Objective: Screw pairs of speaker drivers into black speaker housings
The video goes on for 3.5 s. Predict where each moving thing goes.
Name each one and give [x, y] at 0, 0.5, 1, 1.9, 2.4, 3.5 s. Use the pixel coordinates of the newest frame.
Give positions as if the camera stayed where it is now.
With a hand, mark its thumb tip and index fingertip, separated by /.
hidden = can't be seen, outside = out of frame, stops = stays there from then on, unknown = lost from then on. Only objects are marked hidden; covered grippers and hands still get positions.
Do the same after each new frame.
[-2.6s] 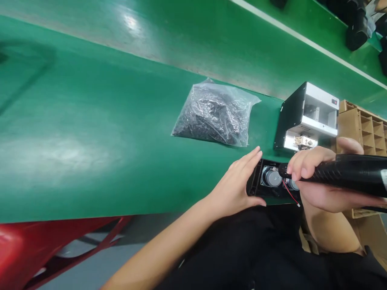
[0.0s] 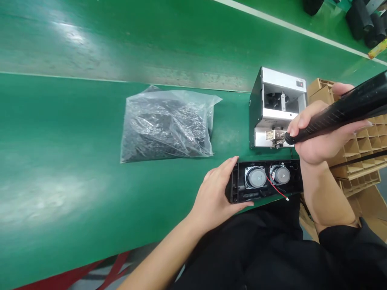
black electric screwdriver: [342, 110] [341, 113] [344, 115] [293, 215] [276, 204] hidden
left hand: [250, 200]/[236, 157] [249, 201]/[237, 157] [249, 201]/[237, 156] [256, 204]/[241, 156] [257, 206]/[242, 157] [256, 203]/[245, 156]
right hand: [365, 129]/[336, 88] [373, 128]/[342, 82] [368, 132]/[345, 85] [333, 268]/[282, 179] [318, 246]/[267, 176] unknown

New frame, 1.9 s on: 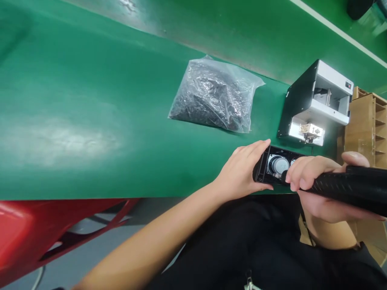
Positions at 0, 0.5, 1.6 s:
black electric screwdriver: [351, 187] [328, 177] hidden
right hand: outside/[346, 154] [371, 219]/[327, 149] unknown

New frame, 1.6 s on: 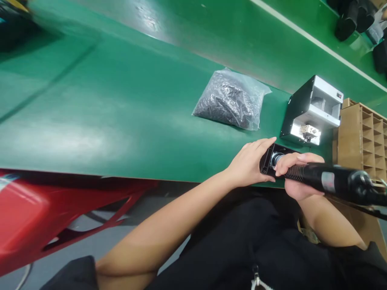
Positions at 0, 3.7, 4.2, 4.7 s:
black speaker housing: [281, 163] [308, 42] stops
black speaker housing: hidden outside [362, 165] [302, 188]

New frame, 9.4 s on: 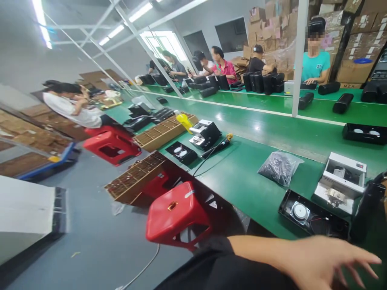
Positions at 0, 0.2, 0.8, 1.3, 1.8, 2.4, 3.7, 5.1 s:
round silver speaker driver: hidden hidden [332, 253] [341, 226] [322, 212] [319, 214] [318, 210] [318, 209]

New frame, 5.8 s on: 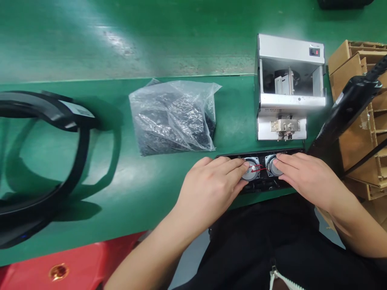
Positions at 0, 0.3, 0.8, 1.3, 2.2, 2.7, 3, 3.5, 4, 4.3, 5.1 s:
black electric screwdriver: [345, 113] [345, 113] [341, 108] outside outside outside outside outside outside hidden hidden
black speaker housing: [260, 172] [260, 172] [263, 172] [250, 175] stops
round silver speaker driver: [250, 169] [250, 168] [247, 166] [236, 167] stops
round silver speaker driver: [275, 165] [275, 165] [286, 172] [286, 172] [279, 165] [277, 165] [276, 165] [273, 166] stops
left hand: [244, 173]/[247, 167] [244, 173]/[246, 167] [245, 181]/[245, 162] [248, 187]/[249, 164] [272, 173]/[275, 163] [270, 172]/[274, 165] [269, 173]/[274, 164] [266, 174]/[271, 165] [263, 176]/[272, 166] [265, 174]/[275, 166] [261, 175]/[275, 165]
right hand: [280, 175]/[275, 165] [282, 178]/[276, 166] [322, 128]/[321, 117] outside/[379, 113] outside/[375, 113] outside/[372, 121] outside/[371, 124] outside unknown

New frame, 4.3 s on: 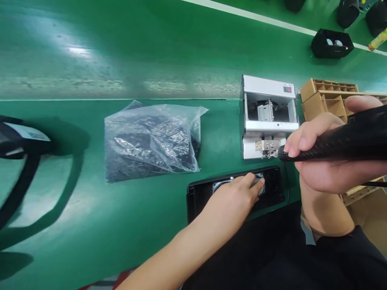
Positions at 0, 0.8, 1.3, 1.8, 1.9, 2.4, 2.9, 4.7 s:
black electric screwdriver: [345, 141] [332, 138] [333, 130] [340, 175] [340, 183] [345, 203] [328, 174] [319, 176]
left hand: [252, 193]/[261, 183] [248, 193]/[261, 182] [248, 193]/[261, 181] [257, 193]/[257, 182] [263, 193]/[262, 182] [265, 198]/[266, 202] [257, 193]/[256, 183] [256, 192]/[255, 186]

